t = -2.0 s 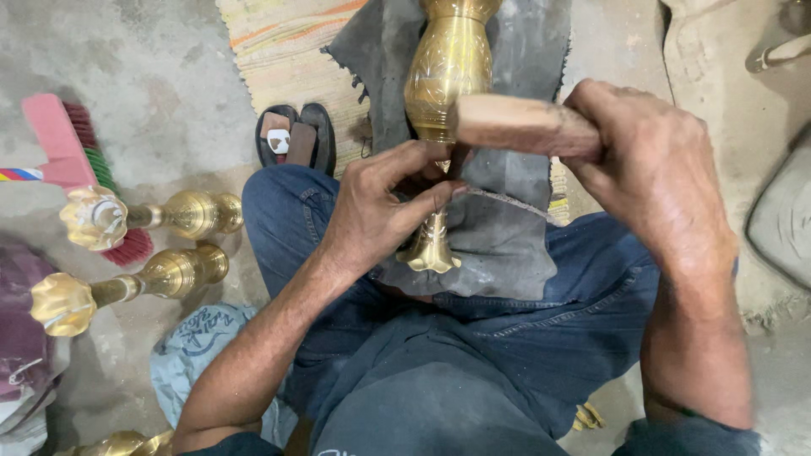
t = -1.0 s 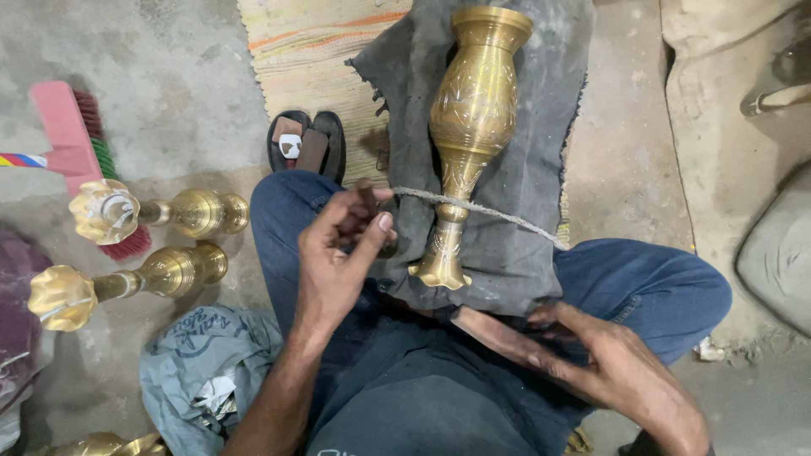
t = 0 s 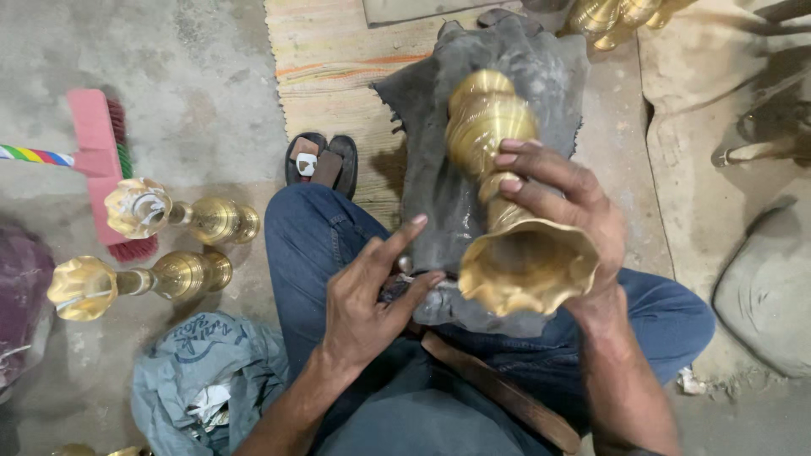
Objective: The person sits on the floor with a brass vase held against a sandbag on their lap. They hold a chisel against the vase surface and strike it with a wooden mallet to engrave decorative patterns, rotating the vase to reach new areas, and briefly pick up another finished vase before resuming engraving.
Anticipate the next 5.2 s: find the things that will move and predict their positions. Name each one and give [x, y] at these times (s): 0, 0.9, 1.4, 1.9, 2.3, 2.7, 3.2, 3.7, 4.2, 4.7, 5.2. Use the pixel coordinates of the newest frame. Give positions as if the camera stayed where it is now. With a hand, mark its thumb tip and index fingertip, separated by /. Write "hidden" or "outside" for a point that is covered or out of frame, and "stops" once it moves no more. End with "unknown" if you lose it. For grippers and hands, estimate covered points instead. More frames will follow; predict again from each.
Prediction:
engraved brass vase: [504, 171] [214, 112] [205, 114] stops
engraved brass vase: hidden hidden hidden hidden hidden hidden hidden outside [251, 215] [265, 231] [233, 338]
left hand: [431, 278]/[415, 224] [220, 58]/[181, 62] [260, 143]/[205, 119] [278, 303]/[272, 297] [101, 365]/[118, 343] outside outside outside [291, 265]/[288, 259] [298, 275]/[295, 278] [275, 364]/[256, 367]
right hand: [485, 239]/[509, 194] [505, 219]/[505, 193] [510, 219]/[510, 193] [513, 215]/[511, 189] [512, 215]/[509, 189] [510, 218]/[506, 193] [508, 217]/[504, 190] [508, 218]/[503, 192] [509, 218]/[503, 192] [513, 217]/[507, 192] [489, 238]/[492, 210]

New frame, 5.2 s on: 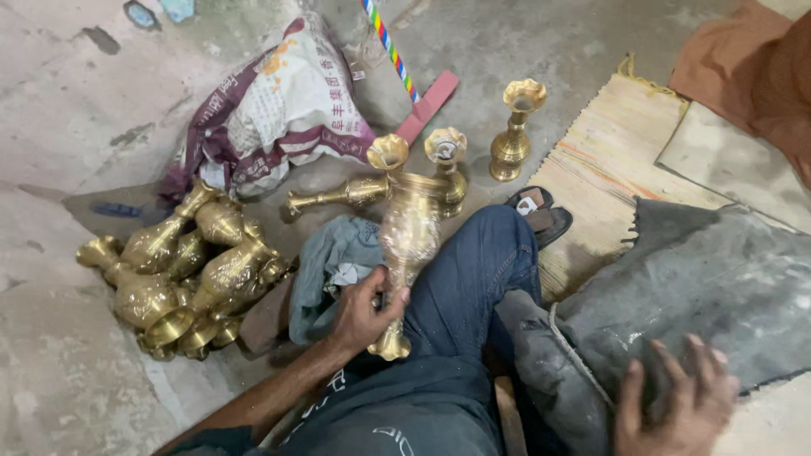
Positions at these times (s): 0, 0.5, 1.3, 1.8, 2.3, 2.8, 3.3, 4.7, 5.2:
engraved brass vase: [408, 253] [568, 357] [202, 168] [179, 249] [169, 246] hidden hidden hidden hidden
engraved brass vase: [347, 195] [347, 195] [347, 195] [347, 195] [351, 184] [305, 163] [628, 209] [695, 304] [727, 305]
dark metal chisel: hidden [421, 271] hidden hidden hidden hidden hidden [532, 285] [528, 258]
grey rope loop: [577, 361] [577, 361] [577, 361] [577, 361] [577, 361] [577, 361] [577, 361] [601, 373] [619, 392]
left hand: [406, 293]/[393, 283] [453, 276]/[445, 267] [208, 222]/[190, 188] [166, 294]/[162, 257] [344, 191]/[333, 166] [304, 170]/[295, 155] [584, 247]/[564, 246] [550, 298]/[541, 295] [522, 273]/[531, 264]
right hand: [636, 369]/[661, 349] [528, 363]/[560, 336] [467, 322]/[493, 281] [465, 326]/[489, 284] [469, 338]/[486, 300] [538, 410]/[565, 379] [659, 335]/[742, 314] [723, 250]/outside [642, 351]/[730, 336]

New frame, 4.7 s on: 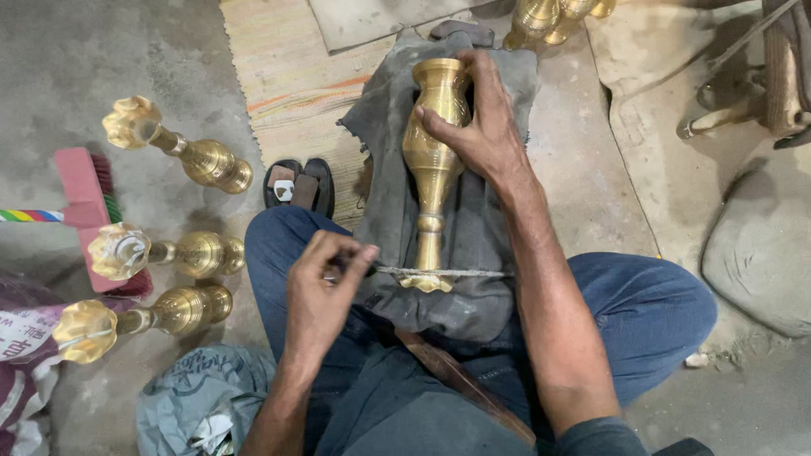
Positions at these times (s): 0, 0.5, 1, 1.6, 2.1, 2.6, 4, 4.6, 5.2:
engraved brass vase: [435, 165] [464, 161] stops
wooden mallet: [466, 386] [466, 386] [447, 373] [530, 125] [542, 101] [539, 117] [550, 125] stops
dark metal chisel: [345, 260] [318, 246] [408, 162] [426, 161] [432, 167] hidden [429, 172] stops
grey rope loop: [444, 272] [464, 275] stops
left hand: [366, 255]/[360, 257] [328, 261]/[325, 247] [422, 174]/[413, 148] [441, 178]/[430, 152] [443, 183]/[431, 170] [436, 184]/[425, 164] [440, 181]/[430, 161] stops
right hand: [408, 106]/[449, 42] [445, 233]/[468, 172] [443, 392]/[443, 351] [532, 171]/[540, 87] [550, 113]/[532, 80] [557, 139]/[555, 110] [561, 140]/[556, 113] [551, 140]/[558, 118] [546, 134]/[554, 113]

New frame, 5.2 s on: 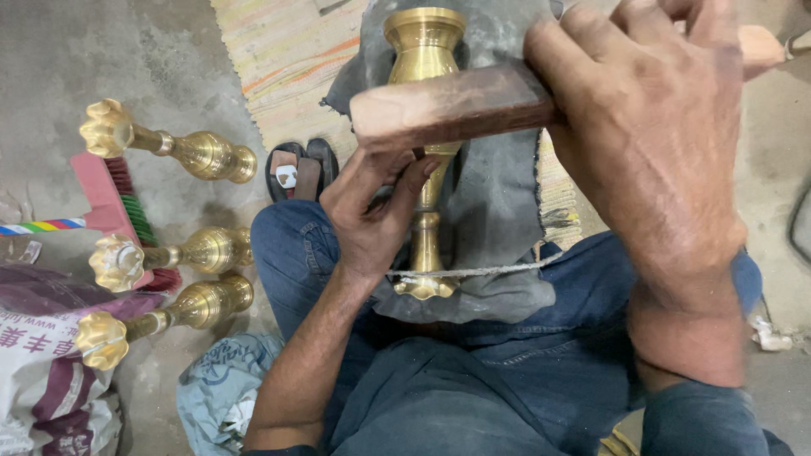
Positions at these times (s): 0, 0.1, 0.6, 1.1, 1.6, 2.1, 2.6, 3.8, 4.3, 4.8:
wooden mallet: [545, 91] [537, 78] [545, 91] [546, 84] [532, 66] [547, 86] [536, 58] [532, 83] [525, 68] [542, 86]
dark metal chisel: [418, 153] [415, 141] [419, 152] [420, 148] [421, 135] [423, 146] [424, 135] [425, 142] [426, 136] [426, 146]

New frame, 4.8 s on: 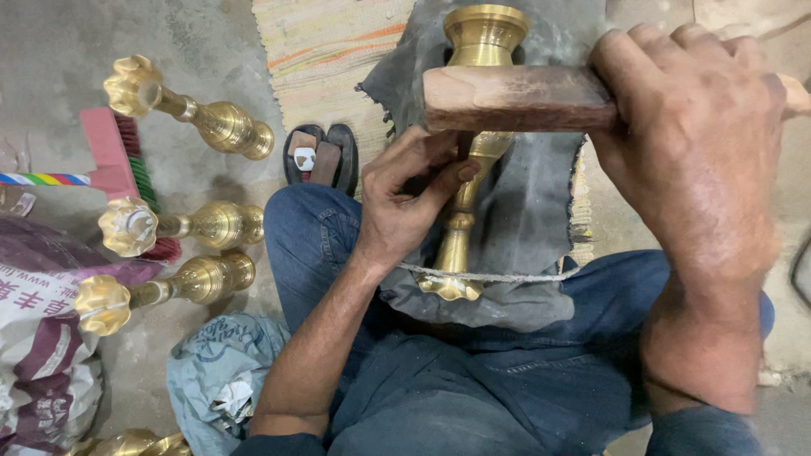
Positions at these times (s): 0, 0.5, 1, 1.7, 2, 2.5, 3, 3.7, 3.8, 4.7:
engraved brass vase: [482, 144] [482, 144] [482, 144] [482, 144] [468, 137] [474, 139] [504, 130] stops
wooden mallet: [598, 99] [581, 72] [595, 106] [555, 93] [515, 23] [512, 6] [573, 69] [596, 83] [599, 100] [574, 105]
dark metal chisel: [465, 144] [448, 141] [453, 153] [443, 152] [474, 274] [424, 144] [483, 130] [487, 137] [486, 136] [489, 144]
left hand: [473, 173]/[469, 139] [464, 169]/[464, 125] [462, 176]/[458, 147] [455, 180]/[449, 146] [498, 280]/[491, 252] [447, 173]/[436, 131] [485, 169]/[477, 137] [481, 174]/[473, 133] [481, 174]/[472, 135] [485, 172]/[481, 133]
right hand: [600, 107]/[627, 91] [592, 111]/[614, 83] [595, 107]/[621, 87] [551, 100]/[581, 51] [472, 70]/[506, 23] [469, 33]/outside [578, 109]/[595, 41] [589, 121]/[621, 95] [602, 105]/[635, 78] [576, 113]/[612, 85]

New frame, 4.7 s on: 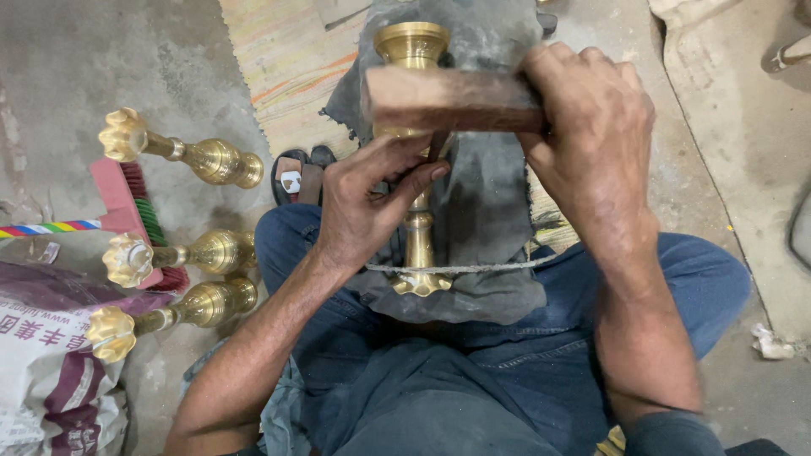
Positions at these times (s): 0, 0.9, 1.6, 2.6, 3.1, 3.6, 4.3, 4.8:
wooden mallet: [507, 101] [507, 84] [531, 76] [513, 90] [510, 93] [500, 101] [517, 103] [523, 107]
right hand: [512, 109]/[534, 79] [501, 105]/[531, 68] [514, 117]/[531, 83] [496, 106]/[524, 55] [528, 119]/[538, 86] [509, 117]/[513, 79] [529, 121]/[541, 81] [534, 113]/[545, 84]

